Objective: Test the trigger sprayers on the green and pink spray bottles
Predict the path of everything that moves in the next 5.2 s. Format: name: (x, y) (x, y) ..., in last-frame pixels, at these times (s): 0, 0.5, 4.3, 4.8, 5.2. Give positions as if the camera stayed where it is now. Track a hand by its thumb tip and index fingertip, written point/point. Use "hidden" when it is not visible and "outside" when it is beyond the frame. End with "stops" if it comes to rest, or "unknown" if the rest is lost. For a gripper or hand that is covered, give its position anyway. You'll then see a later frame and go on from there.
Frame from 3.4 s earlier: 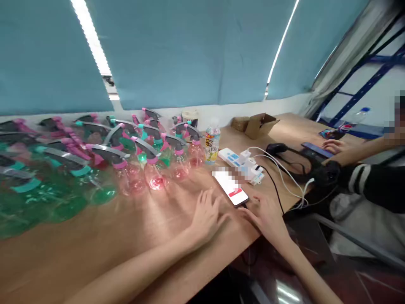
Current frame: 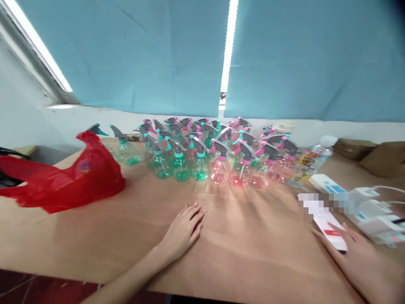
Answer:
green spray bottle: (104, 142) (104, 142) hidden (114, 167) (115, 167)
green spray bottle: (127, 149) (127, 149) (123, 152) (131, 168) (136, 168)
left hand: (201, 223)/(205, 213) (218, 211)/(219, 203) unknown

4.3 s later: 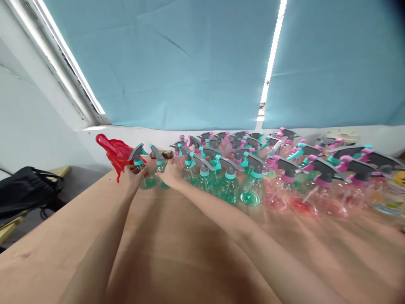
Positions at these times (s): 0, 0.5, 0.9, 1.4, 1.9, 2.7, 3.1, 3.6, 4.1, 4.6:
green spray bottle: hidden hidden hidden hidden (182, 155) (147, 110) (315, 299) (358, 268) (404, 275) (372, 250)
green spray bottle: (162, 169) (175, 189) (182, 188) (182, 185) stops
right hand: (155, 173)/(168, 162) (169, 197)/(178, 182) (184, 199)/(187, 180) (225, 211)/(225, 215) (237, 229)/(235, 233) (266, 239)/(264, 244) (314, 296)/(283, 234) (353, 269)/(329, 242) (385, 263)/(347, 226) (340, 223)/(347, 227)

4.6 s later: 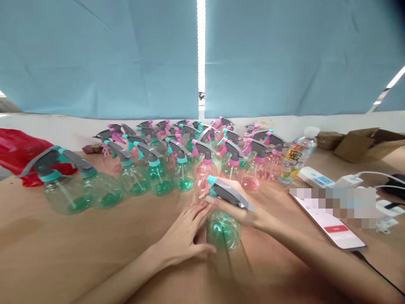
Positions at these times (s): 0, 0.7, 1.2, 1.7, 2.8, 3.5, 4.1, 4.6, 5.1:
green spray bottle: (225, 219) (226, 215) (226, 213) (229, 204) (214, 214) (202, 217) (202, 214) (199, 208) (198, 211)
left hand: (218, 255)/(215, 207) (219, 251)/(216, 212) (218, 247)/(213, 216) (210, 228)/(211, 211) (228, 208)/(214, 171) (207, 199)/(212, 196) (207, 198)/(210, 185) (206, 193)/(213, 179) (203, 196)/(206, 194)
right hand: (209, 200)/(216, 203) (210, 201)/(203, 193) (211, 200)/(202, 188) (220, 191)/(208, 178) (195, 225)/(213, 176) (207, 258)/(203, 213) (218, 244)/(210, 215) (224, 231)/(216, 212) (224, 231)/(215, 211)

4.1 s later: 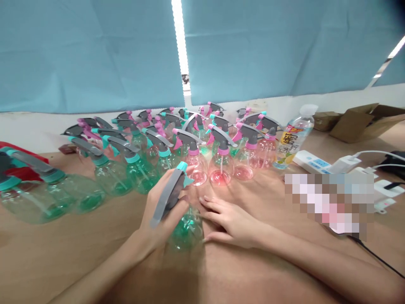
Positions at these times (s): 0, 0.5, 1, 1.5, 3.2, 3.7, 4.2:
left hand: (187, 197)/(192, 182) (186, 192)/(195, 175) (183, 196)/(187, 193) (187, 194)/(196, 176) (185, 194)/(193, 189) (185, 193)/(193, 180) (186, 192)/(192, 179)
right hand: (206, 243)/(198, 212) (213, 228)/(205, 208) stops

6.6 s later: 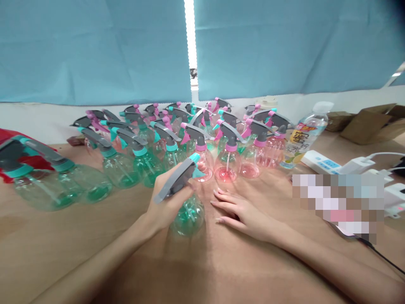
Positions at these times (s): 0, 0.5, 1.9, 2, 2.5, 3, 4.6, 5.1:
green spray bottle: (185, 204) hidden (226, 207) (226, 208) (262, 193) (216, 202) (17, 193) (12, 192)
green spray bottle: (39, 182) (39, 182) (39, 182) (39, 182) (39, 182) (39, 182) (39, 182) outside
drink bottle with yellow label: (306, 137) (306, 137) (296, 130) (292, 128) (284, 115) stops
right hand: (220, 223)/(209, 203) (219, 223)/(210, 203) (287, 149)/(289, 144) (283, 146)/(285, 142) (285, 131)/(285, 128) (239, 240)/(225, 199) (42, 167)/(48, 149) (32, 201)/(47, 179)

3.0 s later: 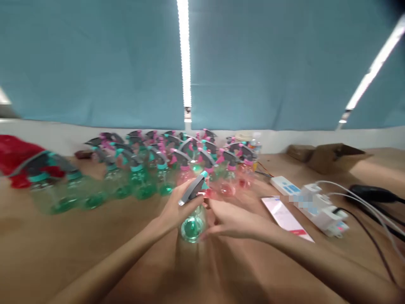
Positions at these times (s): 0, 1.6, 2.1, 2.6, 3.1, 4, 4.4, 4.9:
green spray bottle: (193, 215) (28, 198) (24, 197) stops
green spray bottle: (52, 188) (52, 188) (30, 217) (131, 257) (191, 238) (172, 217) (171, 216) (177, 216)
left hand: (204, 196)/(207, 184) (3, 201)/(7, 196) (35, 208)/(21, 210) (138, 254)/(124, 249) (210, 222)/(209, 207) (179, 203)/(186, 201) (180, 203)/(185, 200) (185, 201)/(191, 194)
right hand: (199, 241)/(196, 211) (64, 176)/(71, 164) (60, 199)/(71, 185) (113, 297)/(119, 253) (177, 274)/(178, 225) (196, 242)/(194, 220) stops

